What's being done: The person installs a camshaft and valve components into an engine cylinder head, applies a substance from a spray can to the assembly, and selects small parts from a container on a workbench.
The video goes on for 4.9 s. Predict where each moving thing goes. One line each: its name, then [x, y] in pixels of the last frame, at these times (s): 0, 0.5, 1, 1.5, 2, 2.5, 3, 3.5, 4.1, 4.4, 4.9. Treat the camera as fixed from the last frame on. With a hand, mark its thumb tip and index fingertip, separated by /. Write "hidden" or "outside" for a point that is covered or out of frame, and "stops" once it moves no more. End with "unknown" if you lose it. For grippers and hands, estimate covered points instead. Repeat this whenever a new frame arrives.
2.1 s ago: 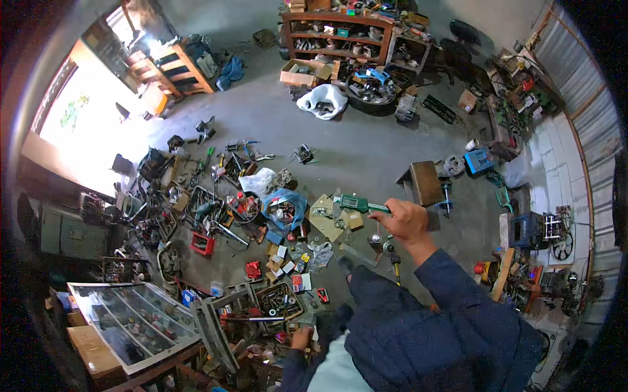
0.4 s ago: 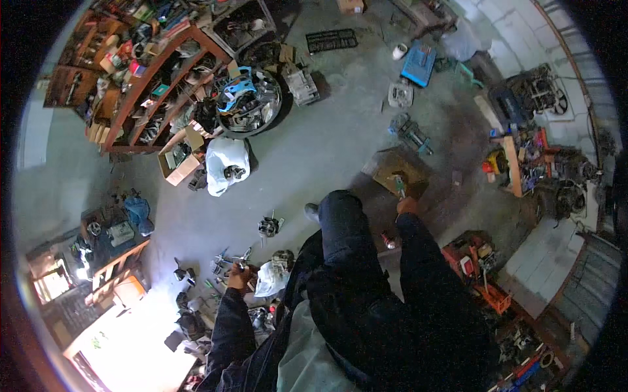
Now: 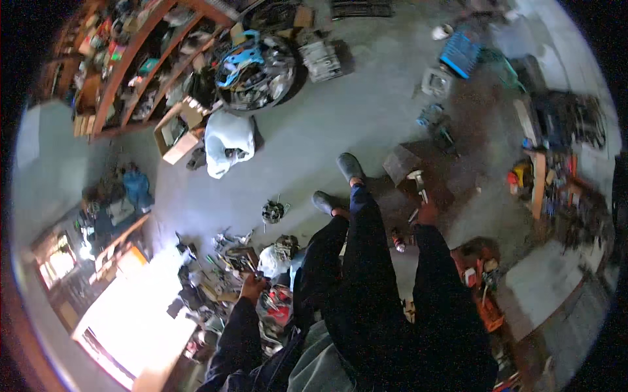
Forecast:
steel camshaft with bearings: [259, 277] [273, 247] [229, 286] [215, 334] [221, 284] [254, 231] [243, 234] [234, 247] [238, 221] [245, 213] [244, 214]
aluminium cylinder head with long bolt: [273, 212] [273, 212] [273, 212] [273, 212] [273, 212] [273, 212] [273, 212] [271, 222] [262, 229] [258, 231] [254, 228]
left hand: [266, 275]/[265, 271] [287, 251]/[271, 241] [238, 285]/[214, 279] [213, 335]/[212, 329] [231, 281]/[223, 284] [261, 237]/[264, 240] [280, 197]/[283, 189] [277, 218]/[278, 216] [267, 234]/[267, 238] [261, 240]/[261, 237] [258, 237]/[259, 234]
right hand: [427, 202]/[431, 205] [418, 191]/[424, 187] [249, 281]/[232, 262] [202, 324]/[208, 317] [220, 288]/[217, 290] [246, 228]/[250, 227] [236, 233]/[237, 232] [229, 244]/[230, 244] [232, 218]/[231, 221] [239, 211]/[239, 213] [245, 212]/[243, 215]

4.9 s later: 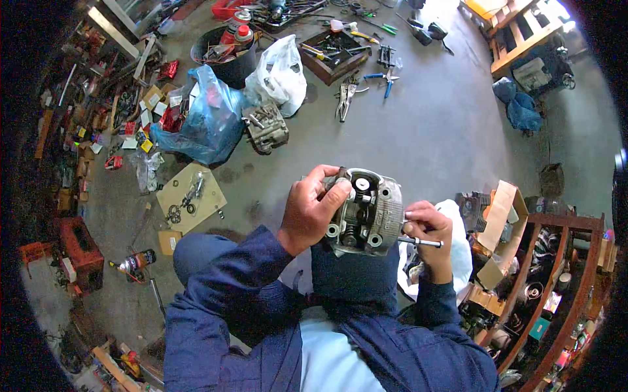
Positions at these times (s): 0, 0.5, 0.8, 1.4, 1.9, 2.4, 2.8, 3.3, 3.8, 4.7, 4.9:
steel camshaft with bearings: [402, 220] [354, 204] [348, 203] [342, 199] [343, 201] [366, 236] [369, 247] [367, 243] [372, 252] [353, 241] [352, 246]
aluminium cylinder head with long bolt: [366, 213] [360, 207] [357, 204] [354, 202] [358, 204] [379, 239] [380, 250] [376, 244] [379, 254] [362, 238] [360, 242]
left hand: [344, 183]/[342, 177] [336, 172]/[340, 169] [334, 168]/[340, 167] [326, 165]/[335, 165] [331, 170]/[332, 161] [366, 206]/[369, 213] [375, 216]/[377, 218] [369, 204]/[372, 213] [374, 220]/[377, 226] [334, 199]/[349, 210] [333, 204]/[347, 214]
right hand: [402, 227]/[404, 216] [392, 223]/[398, 210] [382, 221]/[388, 209] [373, 219]/[381, 208] [375, 220]/[382, 208] [393, 231]/[380, 185] [397, 240]/[381, 201] [389, 242]/[376, 197] [397, 251]/[378, 221] [382, 245]/[383, 231] [382, 246]/[383, 234]

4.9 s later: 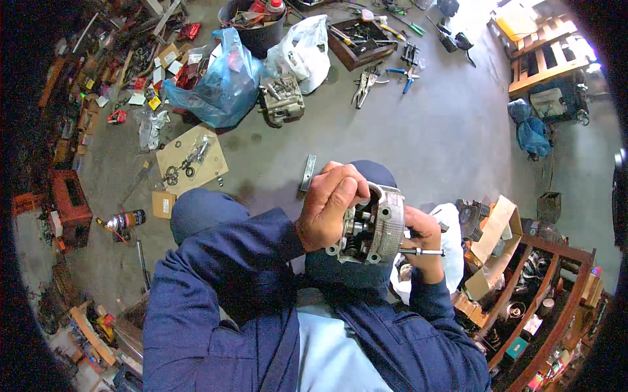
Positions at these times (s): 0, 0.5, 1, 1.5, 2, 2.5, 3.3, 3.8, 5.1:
aluminium cylinder head with long bolt: [369, 224] [369, 228] [384, 233] [400, 236] [421, 242] [379, 265] [373, 243] [387, 227] [437, 183]
flat steel bar: [308, 173] [308, 173] [308, 173] [308, 173] [308, 173] [300, 177] [386, 198] [450, 216] hidden
left hand: [350, 179]/[361, 193] [351, 185]/[362, 196] [369, 193]/[374, 202] [384, 206]/[383, 206] [421, 229]/[415, 213] [399, 255]/[401, 229] [362, 280]/[382, 196] [403, 228]/[376, 169] [152, 252]/[150, 254]
right hand: [386, 234]/[389, 222] [389, 241]/[393, 231] [394, 236]/[402, 229] [413, 224]/[410, 212] [440, 227]/[439, 210] [329, 171]/[314, 164] [364, 165]/[367, 147] [438, 214]/[453, 198] [415, 172]/[441, 154]

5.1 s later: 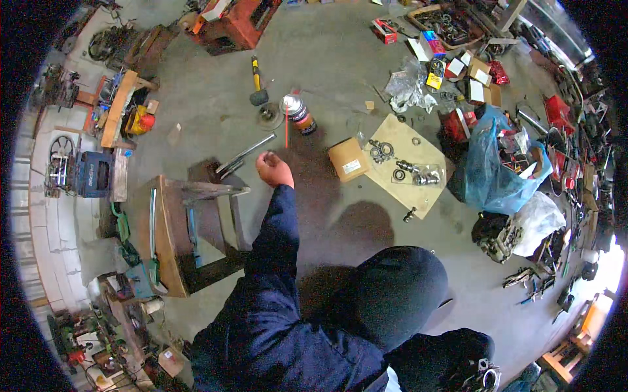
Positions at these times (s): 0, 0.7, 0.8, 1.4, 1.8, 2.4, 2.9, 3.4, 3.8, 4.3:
aluminium cylinder head with long bolt: [479, 376] [447, 383] [444, 382] [459, 379] [489, 364] [458, 384] [467, 386] [468, 388] outside outside
small metal valve part: [410, 213] [402, 206] [401, 205] [406, 177] hidden hidden hidden hidden hidden hidden
left hand: [265, 157]/[261, 155] [402, 207]/[403, 204] [400, 205]/[400, 203] [407, 177]/[404, 176] [505, 330]/[508, 318] [466, 376]/[472, 360] [489, 375]/[493, 370] [488, 377]/[481, 373] [491, 386]/[485, 381] outside/[481, 388]
right hand: [481, 361]/[497, 365] outside outside outside [475, 376]/[480, 386] outside outside outside/[482, 390] outside outside

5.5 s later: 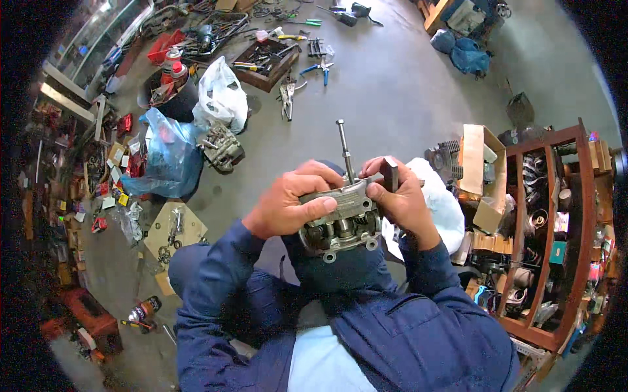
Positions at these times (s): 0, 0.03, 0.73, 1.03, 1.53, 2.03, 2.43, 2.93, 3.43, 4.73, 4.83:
aluminium cylinder head with long bolt: [341, 218] [340, 217] [340, 215] [340, 215] [343, 227] [328, 201] [325, 199] [334, 189] [379, 189] [349, 190] [348, 194]
flat steel bar: [391, 174] [390, 174] [391, 173] [390, 172] [399, 192] [386, 168] [402, 210] [396, 208] hidden [410, 169] [414, 157]
thin steel punch: hidden hidden hidden hidden hidden hidden hidden [264, 212] [264, 212] [328, 154] [332, 162]
left hand: [335, 205]/[330, 200] [335, 206]/[328, 200] [337, 202]/[327, 201] [335, 198]/[330, 194] [345, 253]/[331, 222] [331, 215]/[317, 177] [321, 220]/[309, 171] [349, 242]/[341, 212] [334, 297]/[339, 283] [334, 156]/[330, 163] [344, 165]/[336, 171]
right hand: [366, 188]/[369, 173] [365, 188]/[368, 173] [368, 185]/[370, 173] [370, 182]/[370, 172] [368, 228]/[377, 190] [354, 190]/[366, 166] [370, 217]/[371, 199] [372, 225]/[380, 194] [407, 162]/[411, 150] [411, 157]/[404, 153] [416, 157]/[405, 144]

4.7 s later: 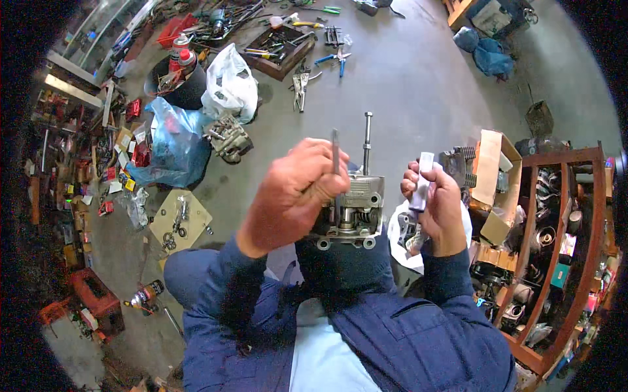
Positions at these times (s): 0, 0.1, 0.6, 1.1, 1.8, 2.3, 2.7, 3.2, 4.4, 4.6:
flat steel bar: [422, 181] [427, 170] [431, 152] [393, 142] [363, 95] [408, 7] [337, 152] [353, 66] [386, 50] [357, 119]
thin steel punch: [336, 162] [339, 169] [358, 178] [358, 176] [346, 174] [350, 175] [352, 177] [341, 174] [347, 178] [355, 180]
left hand: [338, 174]/[334, 179] [349, 183]/[341, 186] [359, 195]/[356, 197] [356, 196]/[355, 198] [347, 195]/[345, 199] [349, 194]/[345, 201] [351, 196]/[346, 201] [346, 198]/[341, 203] [349, 202]/[344, 206] [353, 203]/[347, 206]
right hand: [424, 168]/[417, 163] [429, 170]/[419, 154] [447, 165]/[425, 123] [407, 169]/[382, 114] [392, 125]/[360, 82] [415, 44]/[386, 5] [361, 167]/[321, 136] [383, 118]/[350, 83] [417, 93]/[376, 36] [387, 148]/[345, 88]

